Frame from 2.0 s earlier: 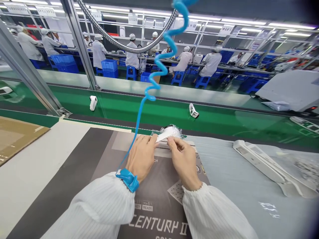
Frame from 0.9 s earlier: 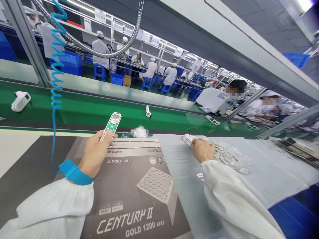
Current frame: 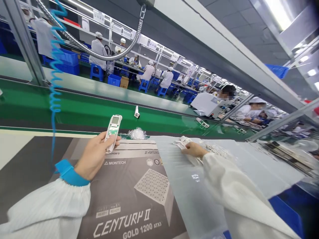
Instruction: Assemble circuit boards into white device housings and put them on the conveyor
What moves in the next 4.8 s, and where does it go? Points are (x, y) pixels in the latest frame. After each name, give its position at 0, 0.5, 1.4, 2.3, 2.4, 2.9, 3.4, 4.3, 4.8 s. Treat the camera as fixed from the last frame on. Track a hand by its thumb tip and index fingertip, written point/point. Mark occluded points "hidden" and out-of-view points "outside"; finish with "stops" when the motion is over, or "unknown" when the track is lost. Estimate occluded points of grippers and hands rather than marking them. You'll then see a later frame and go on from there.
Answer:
white device housing with circuit board: (113, 133) (128, 141) (138, 142) (83, 110) (79, 106) (69, 106) stops
white device housing with circuit board: (137, 112) (137, 112) (137, 112) (137, 112) (137, 112) (115, 101) (135, 151) (119, 141) (119, 136)
white plastic housing cover: (183, 143) (130, 145) hidden hidden hidden hidden hidden hidden hidden
left hand: (120, 134)/(118, 136) (127, 145)/(128, 138) (131, 149)/(127, 143) (86, 116)/(84, 113) (83, 113)/(77, 111) (113, 111)/(110, 109) (124, 144)/(128, 130) (117, 146)/(121, 141) (114, 139)/(112, 136)
right hand: (184, 149)/(188, 153) (131, 139)/(128, 140) (146, 132)/(136, 136) (135, 138)/(130, 139) (134, 139)/(130, 139) (136, 137)/(130, 140) (136, 137)/(124, 144) (134, 145)/(131, 149) (162, 135)/(162, 134)

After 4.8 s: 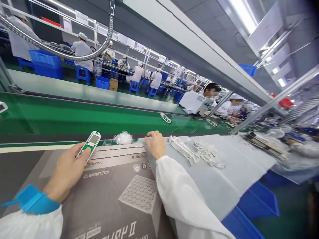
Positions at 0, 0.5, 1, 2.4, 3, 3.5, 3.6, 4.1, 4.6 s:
white device housing with circuit board: (89, 147) (86, 150) (86, 153) (119, 158) (124, 146) (87, 127) (80, 118) outside outside
white plastic housing cover: hidden (178, 144) (134, 135) (111, 160) (113, 150) (87, 126) (80, 118) outside outside
left hand: (92, 147)/(92, 144) (92, 148)/(94, 147) (107, 148)/(105, 144) (123, 170)/(116, 163) (114, 156)/(112, 147) (77, 127)/(72, 128) (69, 119)/(66, 120) (84, 147)/(78, 145) (84, 150)/(87, 146)
right hand: (148, 138)/(148, 136) (182, 138)/(184, 140) (143, 133)/(142, 135) (131, 140)/(126, 149) (116, 144)/(108, 149) (117, 142)/(113, 146) (117, 142)/(113, 146) (114, 142)/(112, 147) (128, 125)/(128, 126)

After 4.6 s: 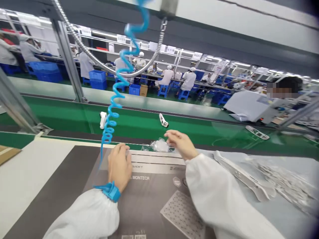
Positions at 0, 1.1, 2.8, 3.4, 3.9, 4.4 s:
white device housing with circuit board: (163, 120) (151, 153) (131, 145) (145, 159) (152, 157) (149, 157)
white plastic housing cover: hidden hidden hidden (143, 163) (152, 161) (149, 160)
left hand: (128, 153)/(130, 150) (147, 161)/(149, 158) (130, 141)/(133, 140) (140, 162)/(141, 155) (151, 166)/(152, 155) (150, 162)/(145, 152)
right hand: (167, 133)/(166, 134) (160, 153)/(160, 153) unknown

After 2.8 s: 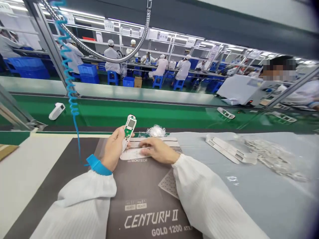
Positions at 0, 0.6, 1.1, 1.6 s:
white device housing with circuit board: (128, 131) (141, 144) (147, 142) (145, 142)
white plastic housing cover: hidden (141, 147) (149, 144) (146, 143)
left hand: (127, 127)/(129, 127) (138, 147)/(139, 141) (148, 149)/(148, 139) (147, 145)/(142, 138)

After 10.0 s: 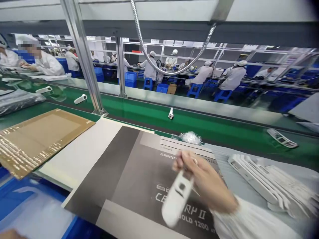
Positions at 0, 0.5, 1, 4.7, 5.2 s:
white device housing with circuit board: (171, 114) (171, 114) hidden hidden (172, 140)
white plastic housing cover: (178, 195) (164, 158) stops
right hand: (182, 152)/(177, 163) (179, 145)/(179, 141) (187, 138)/(180, 140) unknown

